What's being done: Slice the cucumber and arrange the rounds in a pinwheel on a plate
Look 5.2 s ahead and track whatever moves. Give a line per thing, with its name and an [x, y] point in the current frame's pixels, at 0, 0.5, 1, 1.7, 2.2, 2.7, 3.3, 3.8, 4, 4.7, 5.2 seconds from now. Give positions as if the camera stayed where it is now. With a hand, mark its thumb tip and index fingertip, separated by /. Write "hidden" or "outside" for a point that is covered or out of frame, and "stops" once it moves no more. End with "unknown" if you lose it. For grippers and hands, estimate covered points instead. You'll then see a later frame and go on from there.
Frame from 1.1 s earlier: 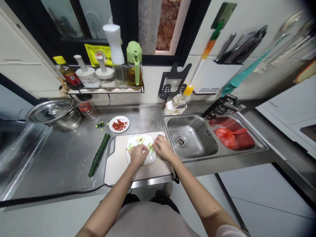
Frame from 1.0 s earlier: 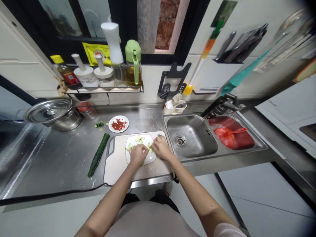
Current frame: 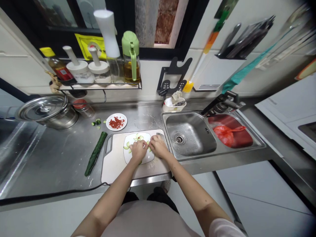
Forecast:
left hand: [147, 144]/[146, 146] [147, 144]/[147, 146] [147, 144]/[147, 145] [146, 144]/[146, 144] [135, 151]/[135, 150] [130, 155]/[131, 153] [128, 155]/[129, 153] [123, 155]/[124, 154] stops
right hand: [150, 144]/[150, 146] [149, 145]/[150, 147] [150, 145]/[150, 145] [151, 143]/[151, 144] [157, 145]/[156, 146] [144, 137]/[143, 137] [124, 122]/[124, 123] [124, 122]/[123, 123] [123, 121]/[123, 122] [122, 121]/[121, 119] [120, 119]/[121, 118]

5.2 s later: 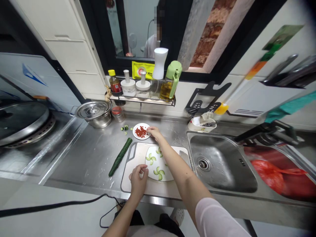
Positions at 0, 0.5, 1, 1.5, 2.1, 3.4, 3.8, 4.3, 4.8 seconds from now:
small red chili piece: [147, 130] [148, 131] [148, 146] [158, 153] [162, 161] [159, 173] stops
left hand: [146, 169]/[147, 168] [146, 161]/[146, 160] [144, 146]/[144, 146] [153, 148]/[153, 144] [157, 161]/[158, 161] [156, 171]/[156, 171] stops
right hand: [146, 131]/[147, 129] [148, 128]/[148, 129] [148, 144]/[150, 145] [159, 152]/[160, 153] [163, 161]/[163, 162] [159, 172]/[159, 174] stops

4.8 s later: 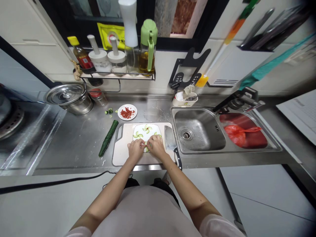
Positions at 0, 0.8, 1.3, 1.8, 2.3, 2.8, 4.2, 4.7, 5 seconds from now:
small red chili piece: hidden hidden hidden hidden hidden hidden [137, 115] [143, 131] [141, 135]
left hand: [144, 145]/[144, 144] [145, 144]/[143, 144] [144, 144]/[144, 143] [143, 142]/[143, 142] [137, 145]/[138, 144] [134, 146]/[134, 145] [129, 144]/[129, 143] [131, 138]/[132, 137] [132, 138]/[133, 135]
right hand: [148, 144]/[148, 145] [147, 145]/[148, 145] [147, 144]/[148, 144] [148, 143]/[148, 144] [153, 137]/[154, 139] [139, 116]/[138, 117] [139, 113]/[138, 114] [145, 132]/[144, 133] [142, 135]/[141, 136]

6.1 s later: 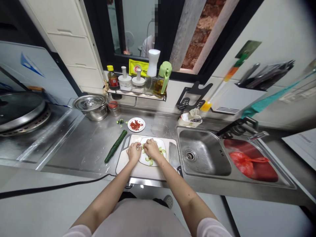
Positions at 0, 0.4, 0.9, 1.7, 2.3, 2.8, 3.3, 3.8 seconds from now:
left hand: [140, 147]/[140, 145] [142, 147]/[141, 145] [141, 147]/[141, 145] [141, 146]/[141, 144] [141, 146]/[141, 144] [132, 151]/[132, 149] [138, 157]/[137, 153] [139, 157]/[139, 154]
right hand: [145, 147]/[144, 148] [145, 147]/[144, 148] [146, 147]/[146, 147] [147, 146]/[147, 146] [146, 145]/[146, 146] [175, 150]/[174, 149] [163, 163]/[164, 159] [163, 162]/[165, 158]

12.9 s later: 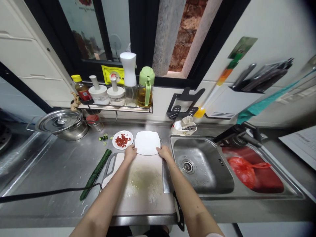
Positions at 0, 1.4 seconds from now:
long green cucumber: [96, 174] [99, 163]
left hand: [136, 149]/[137, 148] [105, 162]/[101, 157]
right hand: [157, 148]/[159, 150] [172, 193]/[174, 184]

